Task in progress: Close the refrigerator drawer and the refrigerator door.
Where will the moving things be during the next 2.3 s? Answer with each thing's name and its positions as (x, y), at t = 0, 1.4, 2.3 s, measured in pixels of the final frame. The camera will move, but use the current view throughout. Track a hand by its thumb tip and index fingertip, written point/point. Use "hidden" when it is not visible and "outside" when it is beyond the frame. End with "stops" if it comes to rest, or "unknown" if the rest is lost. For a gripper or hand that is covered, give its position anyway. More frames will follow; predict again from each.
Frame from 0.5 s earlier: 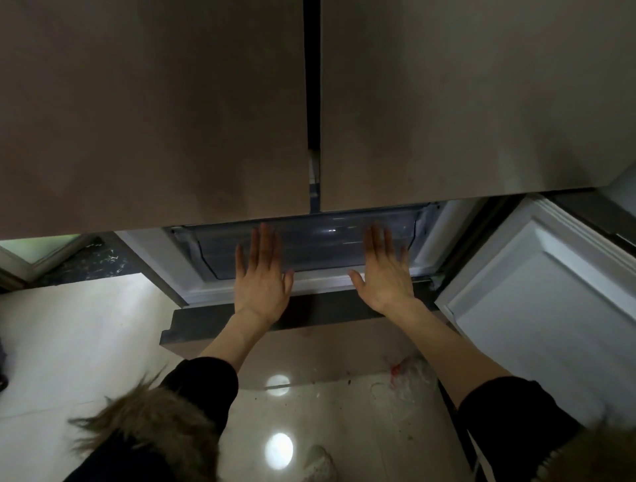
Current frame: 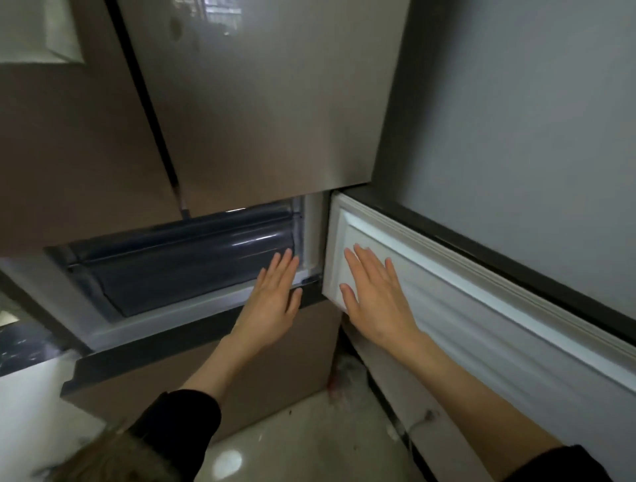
lower refrigerator door with white lining: (487, 348) outside (155, 325)
left hand: (302, 286)/(296, 250) (289, 442)/(318, 386) outside
right hand: (343, 280)/(347, 246) outside (64, 343)/(54, 279)

